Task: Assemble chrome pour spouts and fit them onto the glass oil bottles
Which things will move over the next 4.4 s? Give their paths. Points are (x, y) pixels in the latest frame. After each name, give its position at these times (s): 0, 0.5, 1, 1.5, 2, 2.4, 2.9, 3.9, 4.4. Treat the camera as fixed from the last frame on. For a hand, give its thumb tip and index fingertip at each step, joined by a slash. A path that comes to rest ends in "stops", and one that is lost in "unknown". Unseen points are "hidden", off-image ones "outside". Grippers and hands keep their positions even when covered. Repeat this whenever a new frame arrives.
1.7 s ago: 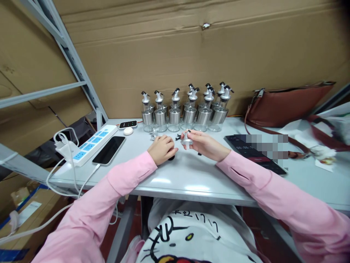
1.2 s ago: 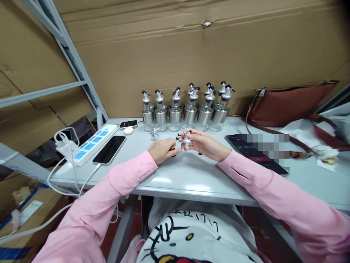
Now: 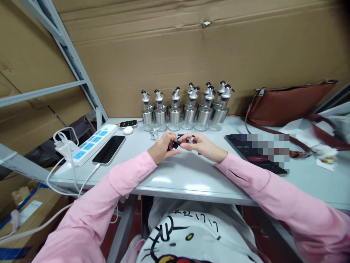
black ribbed stopper: (176, 145) (179, 139) (178, 139) (177, 137) (180, 140) (181, 139) (180, 140) (180, 142) (182, 143)
left hand: (182, 153)/(175, 143) (177, 144)/(176, 139) (175, 143)/(175, 141) (175, 143)/(172, 141) (176, 145)/(174, 143) (176, 144)/(175, 142) (176, 146)/(174, 143) stops
right hand: (179, 146)/(178, 143) (182, 140)/(181, 139) (183, 141)/(182, 139) (188, 136)/(185, 133) (190, 128)/(184, 132) (190, 128)/(187, 132) (189, 129)/(187, 132) (187, 132)/(185, 135) (186, 134)/(185, 136)

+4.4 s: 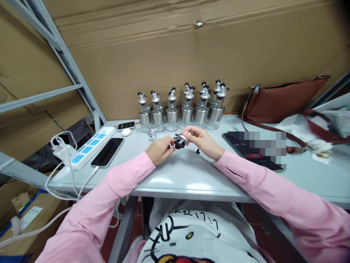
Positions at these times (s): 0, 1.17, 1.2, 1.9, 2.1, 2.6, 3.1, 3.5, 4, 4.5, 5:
chrome pour spout: (183, 138) (183, 137) (183, 137) (183, 140) (181, 139) (180, 138) (178, 138) (175, 137) (176, 137) (176, 138) (175, 140)
left hand: (173, 148)/(175, 146) (171, 146)/(171, 146) (171, 146)/(171, 146) (176, 150)/(174, 148) (176, 150)/(177, 142) (173, 148)/(178, 137) (171, 149)/(178, 139) (171, 147)/(173, 137) (174, 149)/(174, 138) (175, 149)/(174, 140) (176, 149)/(174, 143)
right hand: (182, 134)/(182, 136) (184, 131)/(184, 133) (184, 132)/(184, 133) (181, 137)/(182, 140) (181, 136)/(180, 136) (180, 135)/(178, 134) (179, 136)/(177, 133) (177, 149)/(172, 135) (179, 150)/(174, 137) (178, 150)/(176, 140) (178, 151)/(179, 146)

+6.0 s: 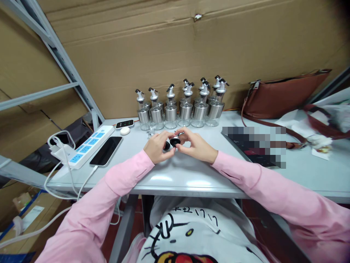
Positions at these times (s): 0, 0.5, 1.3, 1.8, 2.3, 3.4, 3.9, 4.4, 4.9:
chrome pour spout: (176, 138) (175, 136) (175, 140) (175, 142) (175, 143) (175, 140) (173, 141) (172, 144) (174, 145)
black ribbed stopper: (175, 142) (174, 140) (175, 144) (175, 147) (175, 148) (174, 144) (170, 144) stops
left hand: (173, 148)/(175, 139) (173, 147)/(171, 138) (174, 150)/(169, 148) (173, 152)/(168, 150) (172, 153)/(166, 152) (177, 149)/(174, 139) (172, 146)/(176, 141) (172, 148)/(176, 143) (169, 150)/(175, 146)
right hand: (177, 146)/(175, 137) (177, 143)/(173, 137) (178, 149)/(178, 142) (179, 153)/(180, 144) (178, 153)/(180, 145) (176, 148)/(181, 143) (183, 142)/(178, 142) (185, 142)/(180, 140) (184, 138)/(184, 139)

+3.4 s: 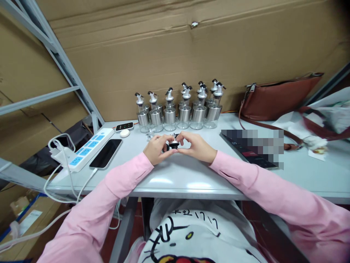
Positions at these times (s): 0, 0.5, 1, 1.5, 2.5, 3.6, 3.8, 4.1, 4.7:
left hand: (177, 151)/(174, 142) (171, 148)/(176, 143) (171, 150)/(175, 145) (169, 152)/(174, 148) (166, 152)/(178, 139) (167, 152)/(178, 140) (167, 151)/(178, 141) (167, 151)/(179, 136) (168, 150)/(179, 136)
right hand: (175, 150)/(180, 145) (182, 144)/(177, 144) (184, 144)/(180, 143) (183, 140)/(183, 141) (176, 143)/(182, 142) (175, 145)/(179, 140) (175, 145)/(179, 141) (176, 142)/(181, 138) (177, 140)/(181, 137)

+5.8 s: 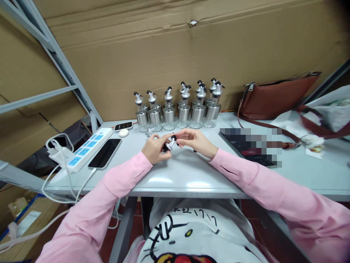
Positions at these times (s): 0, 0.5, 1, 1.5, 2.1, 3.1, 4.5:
small black spout lever: hidden hidden hidden hidden (190, 144) (182, 138) (178, 140)
left hand: (167, 151)/(175, 136) (166, 147)/(169, 142) (165, 148)/(172, 131) (165, 148)/(172, 134) (166, 150)/(174, 136) (167, 152)/(174, 135) (169, 153)/(176, 133)
right hand: (175, 143)/(175, 137) (174, 145)/(174, 144) (220, 145)/(214, 141) unknown

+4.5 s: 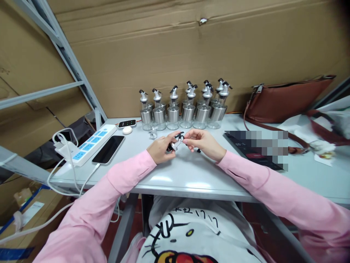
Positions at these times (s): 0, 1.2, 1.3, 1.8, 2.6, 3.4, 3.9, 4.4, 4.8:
chrome pour spout: (176, 144) (177, 148) (177, 148) (177, 148) (183, 135) (185, 133) (190, 130) (193, 127) (193, 128)
black ribbed stopper: (170, 148) (172, 150) (172, 150) (172, 150) (179, 138) (182, 137) (187, 133) (190, 133) (190, 134)
small black spout lever: (182, 140) (183, 144) (183, 144) (182, 145) (188, 130) (189, 128) (194, 124) stops
glass oil bottle with steel sleeve: hidden hidden hidden hidden hidden hidden hidden (143, 106) (177, 144)
left hand: (172, 152)/(180, 133) (172, 155)/(183, 140) (172, 155)/(183, 141) (173, 155)/(181, 140) (156, 121)/(149, 113) (147, 106)/(146, 108) unknown
right hand: (182, 142)/(185, 139) (183, 151)/(177, 143) (183, 153)/(177, 144) (181, 151)/(176, 143) (188, 130)/(185, 131) (190, 130)/(187, 129) (195, 125)/(191, 125) (197, 121)/(193, 124) (198, 121)/(193, 124)

